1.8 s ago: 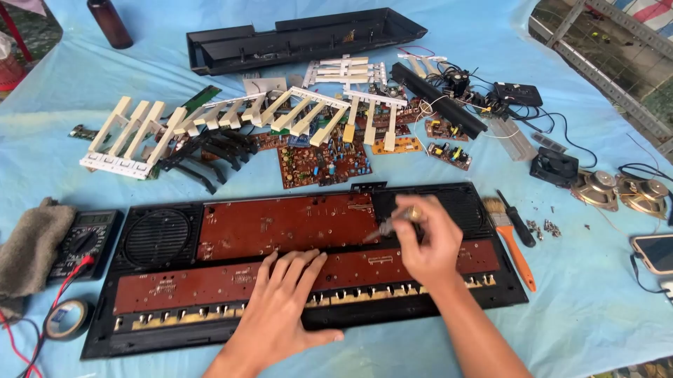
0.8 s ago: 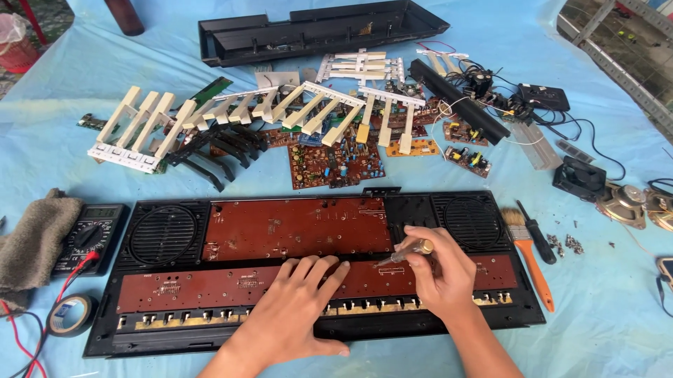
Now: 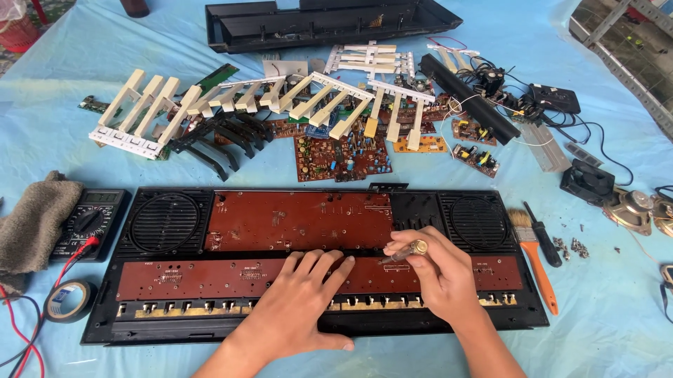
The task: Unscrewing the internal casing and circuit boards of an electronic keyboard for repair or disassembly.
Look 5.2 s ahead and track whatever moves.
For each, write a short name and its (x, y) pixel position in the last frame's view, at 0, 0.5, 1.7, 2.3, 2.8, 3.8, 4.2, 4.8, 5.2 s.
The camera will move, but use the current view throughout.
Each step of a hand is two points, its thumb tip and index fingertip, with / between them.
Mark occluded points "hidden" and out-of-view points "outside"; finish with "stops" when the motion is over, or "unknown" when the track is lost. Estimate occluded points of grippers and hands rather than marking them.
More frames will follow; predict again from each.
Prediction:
clear-handled tester screwdriver: (404, 253) (400, 258) (407, 265) (396, 266) (400, 253) (401, 254) (401, 255) (399, 268) (401, 265)
right hand: (415, 256)/(394, 236) (398, 264)/(392, 249) (387, 273)/(407, 266) (383, 269)/(380, 259) (404, 258)/(383, 240) (398, 261)/(387, 247) (396, 261)/(387, 254) (378, 275)/(397, 266) (382, 272)/(399, 263)

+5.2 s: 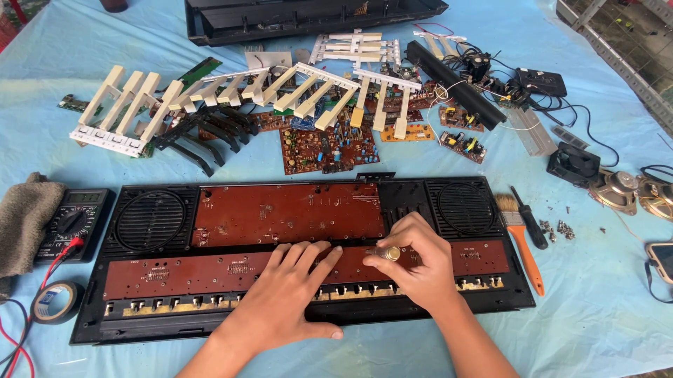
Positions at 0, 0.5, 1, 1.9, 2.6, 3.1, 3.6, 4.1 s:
clear-handled tester screwdriver: (385, 253) (385, 249) (383, 247) (389, 251) (389, 239) (391, 235) (387, 244) (390, 243)
left hand: (346, 335)/(338, 251) (346, 334)/(337, 250) (346, 333)/(338, 250) (343, 330)/(339, 250) (340, 326)/(337, 246) (340, 324)/(335, 248) (337, 294)/(336, 247) (335, 308)/(341, 245)
right hand: (366, 260)/(383, 251) (367, 256)/(380, 246) (369, 251)/(371, 241) (368, 258)/(388, 252) (374, 249)/(382, 240) (376, 247)/(385, 241) (367, 246)/(377, 246) (371, 244)/(377, 241)

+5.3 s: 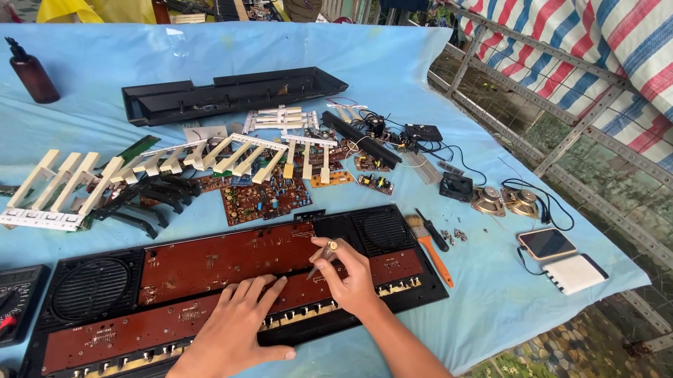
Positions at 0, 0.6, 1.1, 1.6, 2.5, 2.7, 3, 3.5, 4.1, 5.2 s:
clear-handled tester screwdriver: (323, 258) (324, 256) (329, 253) (325, 258) (471, 208) (520, 242) (522, 249) (523, 243) (469, 214) (442, 225)
left hand: (299, 349)/(284, 279) (298, 349)/(286, 279) (299, 351)/(285, 279) (301, 353)/(287, 280) (293, 350)/(282, 279) (292, 352)/(283, 279) (291, 351)/(280, 280) (292, 351)/(281, 280) (280, 334)/(272, 285) unknown
right hand: (319, 260)/(312, 241) (320, 259)/(313, 244) (327, 254)/(323, 250) (320, 261)/(316, 261) (467, 210)/(454, 214) (502, 241)/(524, 241) (502, 240)/(535, 243) (499, 236)/(528, 258) (466, 214)/(470, 223) (444, 231)/(444, 223)

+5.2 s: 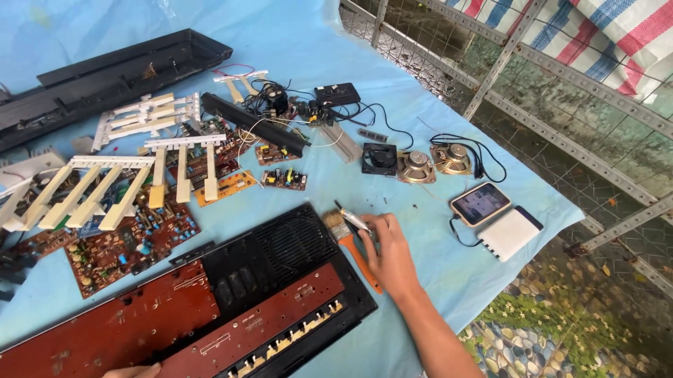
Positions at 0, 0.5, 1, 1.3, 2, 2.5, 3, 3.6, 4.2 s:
clear-handled tester screwdriver: (359, 224) (352, 231) (284, 254) (358, 239) (402, 257) (405, 249) (406, 249) (406, 252) (410, 246)
right hand: (362, 231)/(360, 221) (365, 243)/(361, 231) (294, 259)/(293, 248) (359, 245)/(357, 234) (413, 266)/(413, 252) (414, 255)/(419, 246) (416, 252)/(421, 250) (421, 257)/(421, 255) (426, 253)/(423, 247)

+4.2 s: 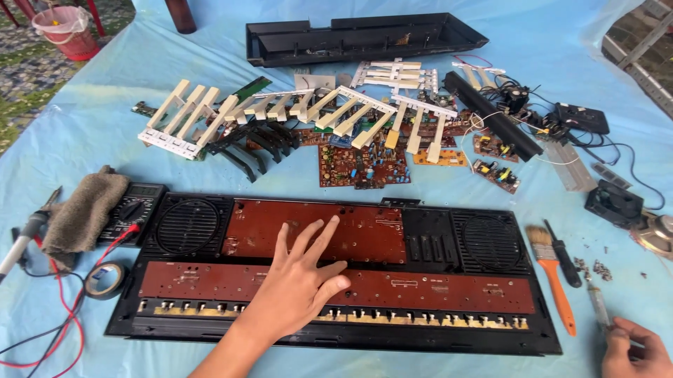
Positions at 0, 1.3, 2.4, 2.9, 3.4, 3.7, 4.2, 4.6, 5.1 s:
clear-handled tester screwdriver: (602, 312) hidden (625, 343) (625, 343) (625, 343) (625, 343) (625, 343) hidden hidden
small metal screw: hidden hidden hidden hidden hidden (607, 268) (385, 298) (380, 301) (253, 255)
left hand: (345, 279)/(346, 264) (356, 341)/(364, 261) (368, 349)/(381, 266) (360, 350)/(373, 262) (357, 346)/(369, 261) (358, 346)/(370, 261) (379, 325)/(383, 295) (367, 312)/(375, 299) (245, 261)/(250, 258)
right hand: (619, 331)/(616, 324) (585, 282)/(588, 277) (596, 274)/(595, 269) (616, 292)/(606, 289) (591, 274)/(588, 275) (623, 273)/(611, 272) (390, 299)/(384, 305) (389, 302)/(377, 299) (399, 314)/(393, 298)

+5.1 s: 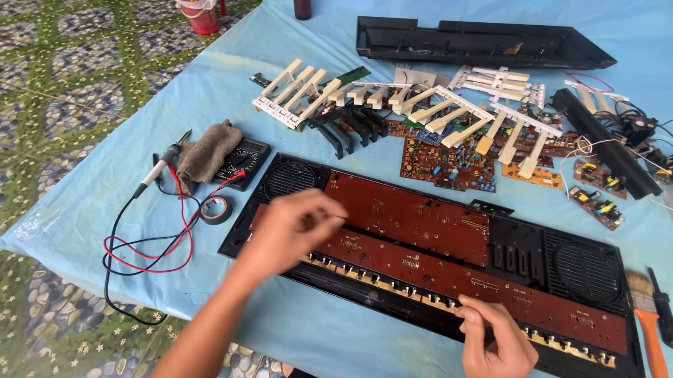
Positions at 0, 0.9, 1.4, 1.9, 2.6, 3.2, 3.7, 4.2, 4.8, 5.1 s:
small metal screw: (346, 219) (282, 219) (292, 218) (290, 213) hidden hidden hidden hidden hidden hidden
left hand: (338, 223)/(343, 221) (279, 218)/(283, 217) (290, 217)/(292, 216) (284, 215)/(294, 209) (280, 216)/(281, 224) (272, 236)/(277, 236) (273, 246)/(282, 247) (334, 242)/(334, 242) (418, 254)/(442, 255) (459, 255)/(484, 266)
right hand: (467, 311)/(462, 296) (482, 318)/(474, 301) (487, 328)/(478, 310) (490, 331)/(480, 316) (489, 325)/(479, 311) (523, 339)/(515, 316) (504, 336)/(494, 316) (507, 339)/(501, 330) (557, 373)/(539, 366) outside/(541, 373)

